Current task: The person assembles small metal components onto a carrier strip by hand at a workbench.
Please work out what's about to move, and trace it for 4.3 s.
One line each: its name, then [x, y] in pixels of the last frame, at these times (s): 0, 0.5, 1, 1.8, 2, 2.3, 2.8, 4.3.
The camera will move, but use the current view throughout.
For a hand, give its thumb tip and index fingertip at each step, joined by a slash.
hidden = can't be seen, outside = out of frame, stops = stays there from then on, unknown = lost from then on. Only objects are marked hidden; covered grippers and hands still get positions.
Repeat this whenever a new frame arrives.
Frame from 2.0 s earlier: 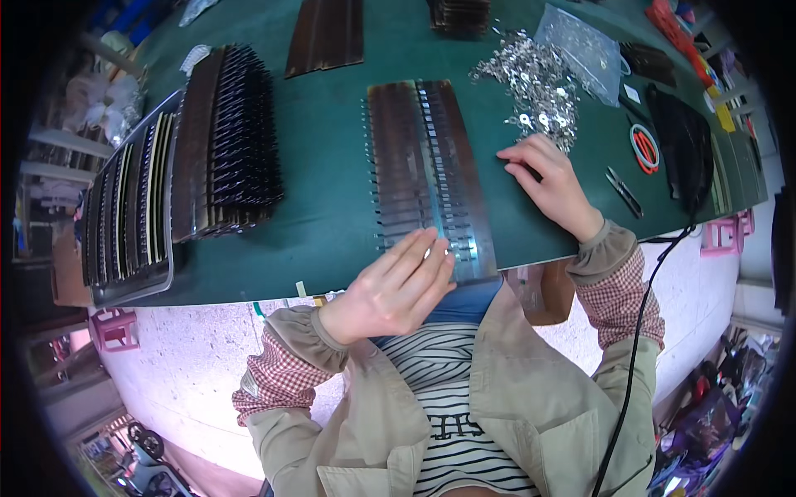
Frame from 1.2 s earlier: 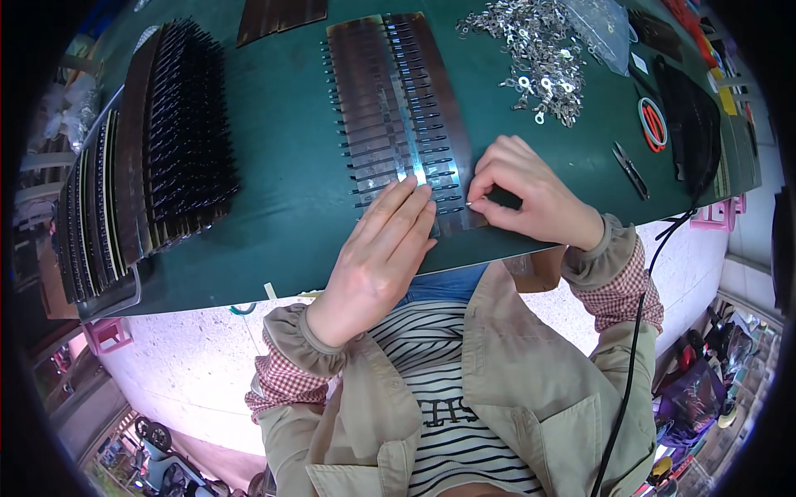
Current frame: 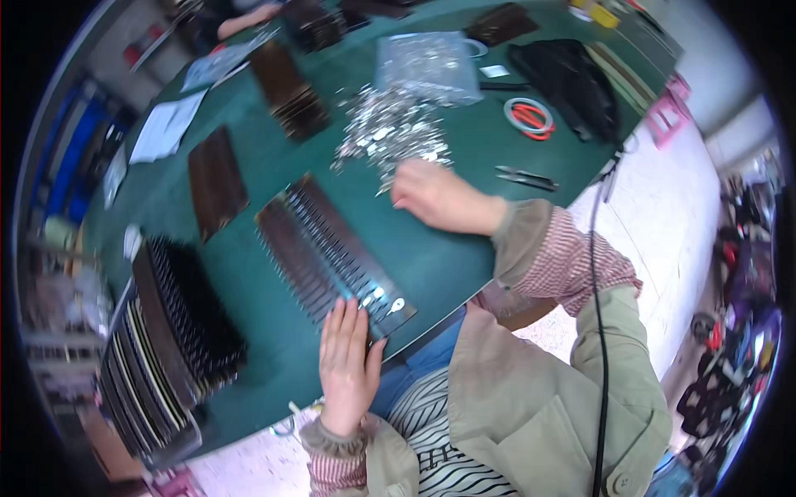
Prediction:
silver ring terminal: hidden [382, 226] [372, 301] [383, 292] [383, 290] [381, 293] [381, 311] [381, 311]
silver ring terminal: hidden hidden [398, 205] [398, 205] [398, 205] [398, 205] [398, 205] [386, 254]
right hand: [400, 207]/[401, 200] [397, 221]/[399, 216] [401, 299]/[401, 294] [441, 299]/[403, 289] [442, 305]/[405, 294] [440, 308]/[407, 296] [399, 191]/[402, 184] [406, 245]/[404, 236]

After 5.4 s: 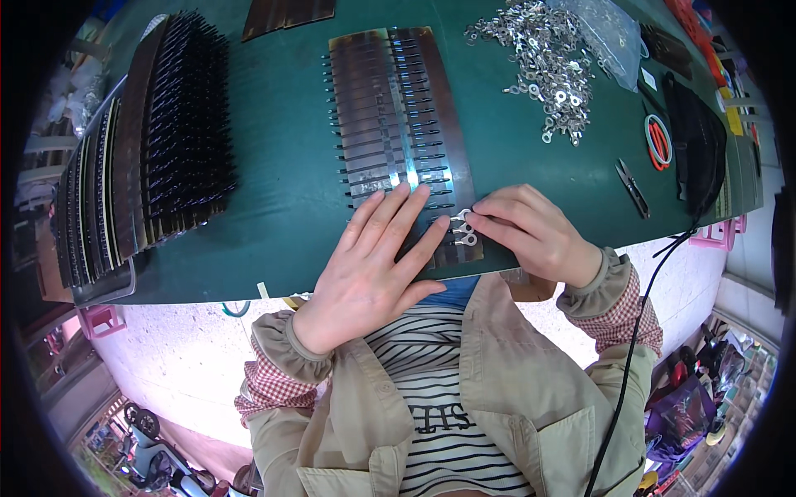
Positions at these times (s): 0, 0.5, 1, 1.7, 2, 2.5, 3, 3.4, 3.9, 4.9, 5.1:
brown carrier strip with black pins: [399, 143] [402, 144] [402, 150] [402, 150] [402, 150] [402, 150] [400, 160] stops
silver ring terminal: [463, 215] [465, 231] stops
silver ring terminal: hidden [509, 81] [490, 135] [455, 216] [453, 217] [464, 218] stops
silver ring terminal: hidden hidden hidden hidden hidden hidden [501, 139] [474, 183] [452, 208] [463, 233] [463, 233]
left hand: [434, 288]/[443, 219] [425, 251]/[426, 184] [426, 262]/[425, 205] [424, 262]/[429, 207] [422, 263]/[427, 207] [430, 272]/[444, 213] [422, 239]/[423, 177] [419, 238]/[422, 184] [421, 240]/[419, 189] [427, 222]/[427, 161] [434, 189]/[428, 135]
right hand: [496, 238]/[478, 220] [516, 83]/[511, 66] [499, 155]/[501, 143] [463, 218]/[469, 210] [463, 219]/[466, 208] [497, 226]/[476, 204] [507, 132]/[514, 128] [486, 182]/[491, 169] [461, 205]/[466, 200] [517, 149]/[507, 123] [527, 105]/[519, 88]

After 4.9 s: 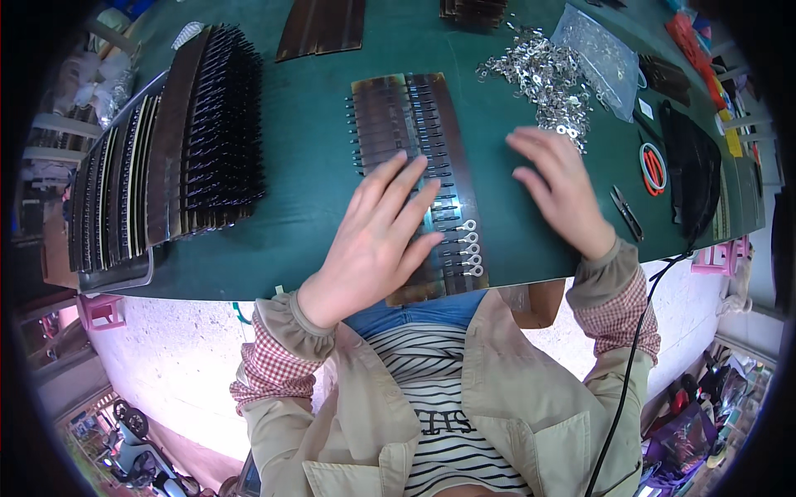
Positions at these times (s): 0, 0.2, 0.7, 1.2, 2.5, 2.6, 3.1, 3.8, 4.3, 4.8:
brown carrier strip with black pins: [415, 183] [415, 183] [417, 183] [419, 209] stops
silver ring terminal: hidden [521, 132] [503, 157] [478, 218] [475, 237] [475, 237] [469, 249] stops
silver ring terminal: hidden hidden hidden hidden hidden hidden hidden [507, 174] [488, 185] [454, 231]
left hand: [437, 241]/[439, 185] [444, 212]/[440, 162] [434, 224]/[428, 163] [433, 248]/[433, 196] [428, 278]/[448, 240] unknown
right hand: [519, 177]/[511, 153] [531, 137]/[523, 121] [514, 162]/[507, 152] [486, 216]/[495, 208] [501, 266]/[475, 236] [501, 267]/[476, 236] [508, 228]/[497, 203] [518, 172]/[515, 164] [497, 185]/[498, 174] [466, 238]/[468, 231]

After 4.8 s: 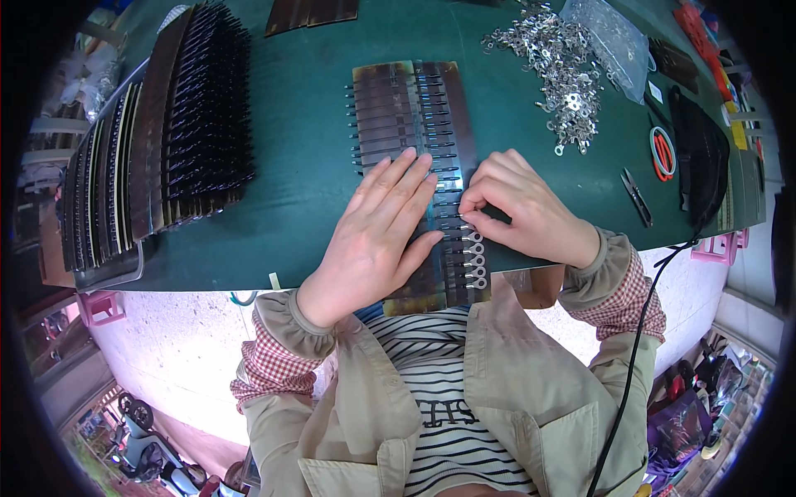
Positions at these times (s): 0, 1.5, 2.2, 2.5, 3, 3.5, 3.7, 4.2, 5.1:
silver ring terminal: [461, 215] [476, 235] stops
silver ring terminal: hidden [542, 105] [510, 138] [514, 156] [468, 221] [476, 220] [473, 217] [476, 219] [474, 225]
right hand: [470, 219]/[473, 211] [543, 126]/[538, 106] [517, 148]/[512, 140] [516, 162]/[520, 154] [473, 219]/[480, 212] [491, 225]/[481, 211] [503, 237]/[481, 216] [499, 240]/[475, 214] [516, 142]/[512, 130]

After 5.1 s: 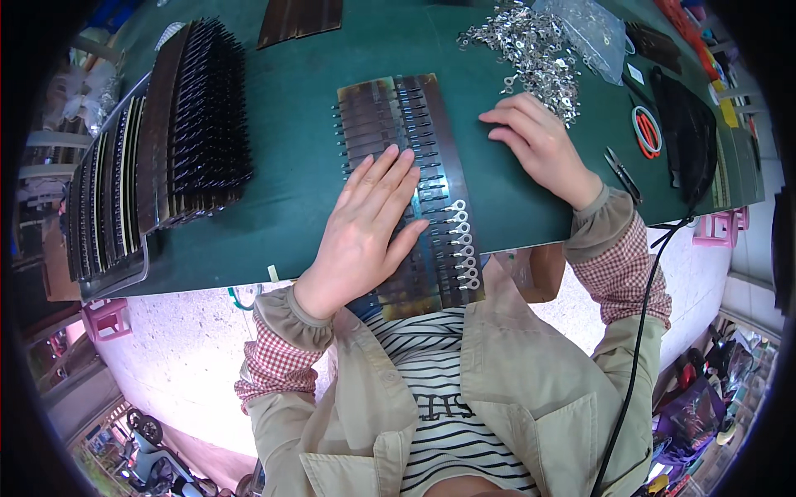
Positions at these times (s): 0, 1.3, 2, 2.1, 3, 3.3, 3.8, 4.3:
silver ring terminal: [483, 121] [443, 196] [455, 197] stops
silver ring terminal: hidden hidden hidden hidden [485, 129] [486, 153] [458, 182] [444, 192]
right hand: [498, 132]/[493, 121] [457, 204]/[462, 194] [494, 194]/[473, 178] [504, 125]/[490, 108] [496, 131]/[497, 123] [489, 165]/[490, 155] [470, 183]/[475, 173] [455, 195]/[455, 187]

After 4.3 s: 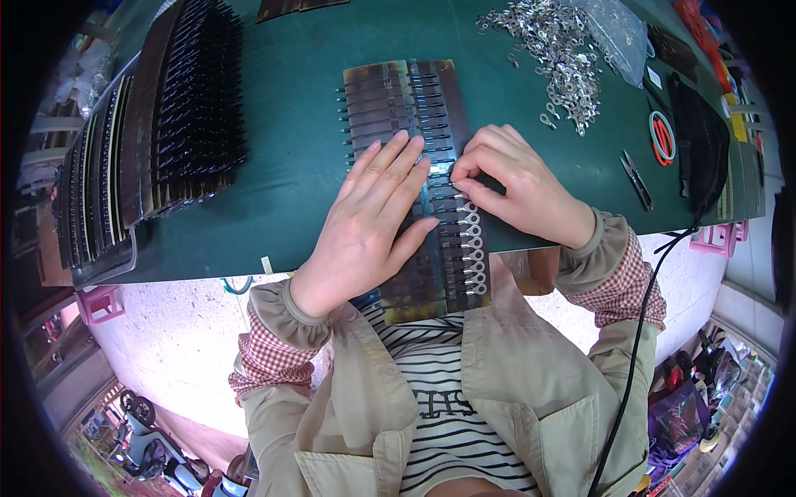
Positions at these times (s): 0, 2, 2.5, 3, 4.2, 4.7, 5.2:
silver ring terminal: hidden [482, 165] [453, 180] [464, 179] stops
right hand: [464, 187]/[464, 178] [492, 163]/[498, 156] [460, 182]/[467, 175] [496, 201]/[478, 180] [500, 211]/[478, 187] [541, 84]/[543, 75] [526, 90]/[529, 84]

